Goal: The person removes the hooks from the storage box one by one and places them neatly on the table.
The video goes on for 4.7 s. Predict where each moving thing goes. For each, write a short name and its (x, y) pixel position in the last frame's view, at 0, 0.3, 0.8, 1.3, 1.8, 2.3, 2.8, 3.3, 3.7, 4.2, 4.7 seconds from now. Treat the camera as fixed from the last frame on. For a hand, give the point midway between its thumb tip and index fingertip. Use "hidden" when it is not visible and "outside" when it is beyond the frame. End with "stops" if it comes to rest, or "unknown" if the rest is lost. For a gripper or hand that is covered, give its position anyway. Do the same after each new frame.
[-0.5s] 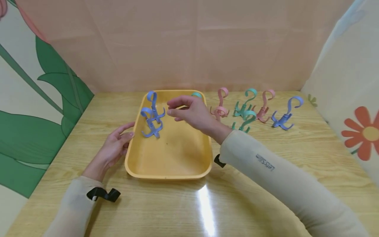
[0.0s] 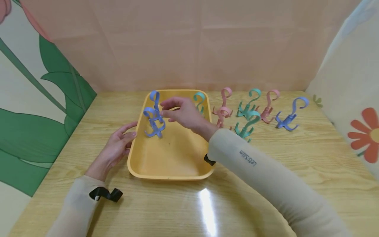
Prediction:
blue plastic hook: (154, 126) (154, 126) (154, 126) (154, 126) (155, 124) (164, 123) (187, 128) (219, 132) (247, 139) (272, 146) (280, 140)
right hand: (167, 110) (163, 110) (158, 113) (158, 114) (161, 111) (171, 111) (197, 115) (233, 119) (263, 128) (291, 136) (299, 130)

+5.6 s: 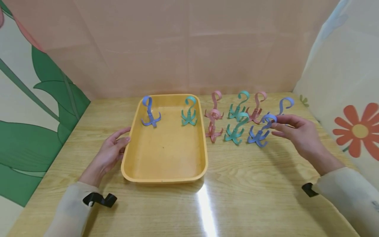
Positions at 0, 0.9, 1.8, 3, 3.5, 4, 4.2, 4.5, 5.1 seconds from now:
green plastic hook: (189, 113) (189, 113) (189, 113) (189, 113) (189, 113) (189, 113) (180, 115) (180, 116) (178, 118)
right hand: (280, 123) (287, 117) (243, 120) (197, 103) (193, 100) (193, 98) (193, 100) (191, 103) (190, 103)

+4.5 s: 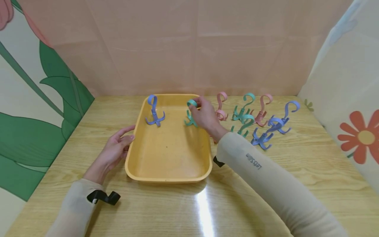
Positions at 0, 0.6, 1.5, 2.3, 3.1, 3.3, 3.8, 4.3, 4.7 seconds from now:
green plastic hook: (192, 115) (190, 117) (184, 122) (189, 127) (223, 134) (239, 136) (268, 146) (283, 149) (294, 145)
right hand: (197, 103) (196, 103) (193, 107) (200, 111) (241, 117) (259, 121) (296, 133) (311, 138) (322, 135)

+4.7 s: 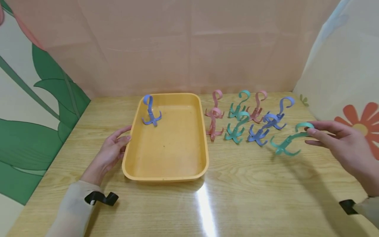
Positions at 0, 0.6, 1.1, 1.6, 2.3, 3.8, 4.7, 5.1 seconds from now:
right hand: (316, 130) (311, 125) (308, 125) (307, 124) (315, 121) (225, 117) (181, 101) (175, 98)

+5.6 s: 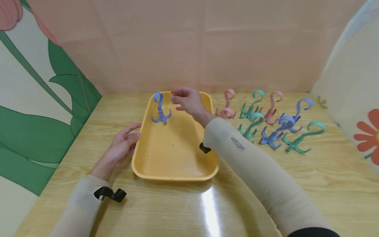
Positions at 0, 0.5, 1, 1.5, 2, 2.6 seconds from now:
right hand: (177, 95) (170, 96) stops

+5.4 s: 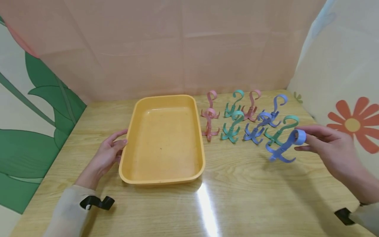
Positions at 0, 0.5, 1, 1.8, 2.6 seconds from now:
blue plastic hook: (285, 147) (307, 150) (316, 143) (313, 134) (310, 136)
right hand: (305, 133) (329, 133) (340, 127) (336, 119) (333, 120)

